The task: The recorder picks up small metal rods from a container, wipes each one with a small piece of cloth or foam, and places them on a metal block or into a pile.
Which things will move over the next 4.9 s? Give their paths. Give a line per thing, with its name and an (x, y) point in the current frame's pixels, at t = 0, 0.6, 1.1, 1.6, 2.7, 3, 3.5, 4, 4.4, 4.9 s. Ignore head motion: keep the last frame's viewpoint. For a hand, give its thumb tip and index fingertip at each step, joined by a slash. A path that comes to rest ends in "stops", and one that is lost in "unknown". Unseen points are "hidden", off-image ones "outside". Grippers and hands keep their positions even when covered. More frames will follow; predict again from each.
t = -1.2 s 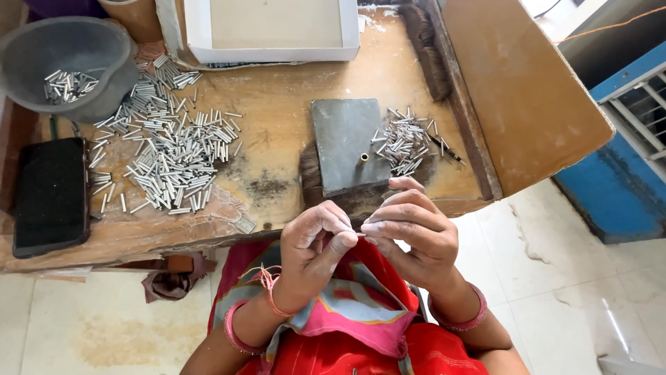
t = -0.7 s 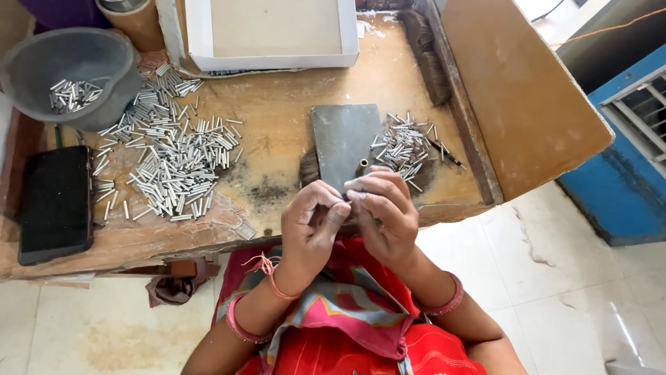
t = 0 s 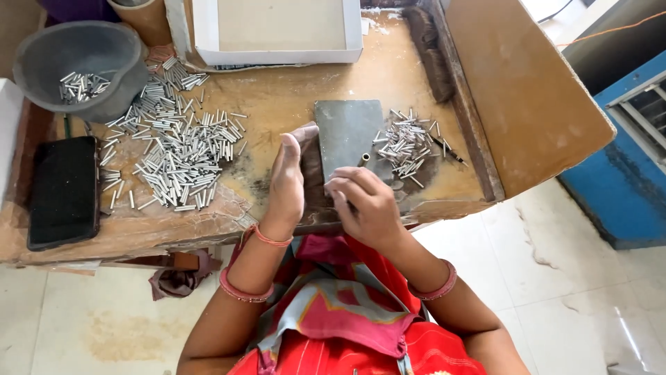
small thin wiping piece: hidden hidden (318, 179) (336, 202) (334, 201) (340, 198) (348, 208) (347, 216) (352, 219) hidden
left hand: (283, 138)/(314, 129) (304, 186)/(307, 172) (308, 186)/(308, 175) (328, 201)/(323, 200) (245, 166)/(243, 161) (289, 197)/(291, 187) (339, 208)/(341, 202) (337, 225)/(343, 220) (341, 224)/(331, 221) (340, 223)/(330, 221)
right hand: (336, 189)/(334, 182) (318, 184)/(318, 177) (325, 180)/(326, 172) (339, 213)/(334, 203) (335, 207)/(334, 198) (336, 204)/(337, 195) (359, 200)/(353, 203) (362, 229)/(352, 220) (368, 221)/(363, 218) (360, 222)/(357, 216)

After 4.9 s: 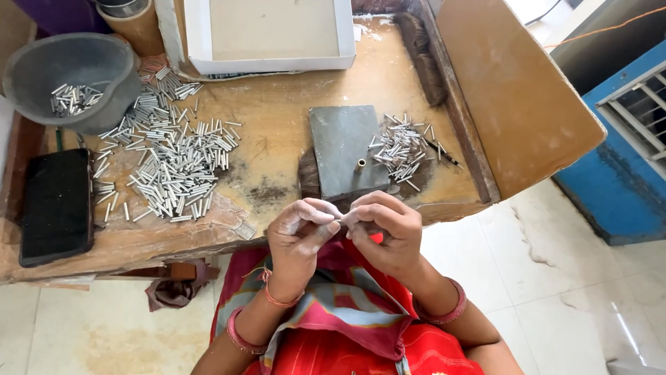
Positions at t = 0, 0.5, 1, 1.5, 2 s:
small metal rod: (340, 219) (342, 218) (351, 226) (356, 228) (346, 203)
left hand: (336, 225)/(325, 222) (339, 223)/(330, 222) (346, 227)/(339, 228) (350, 233)/(344, 230) (342, 207)/(335, 209)
right hand: (355, 223)/(352, 217) (357, 225)/(351, 206) (360, 228)/(360, 219) (362, 230)/(364, 219) (350, 205)/(349, 197)

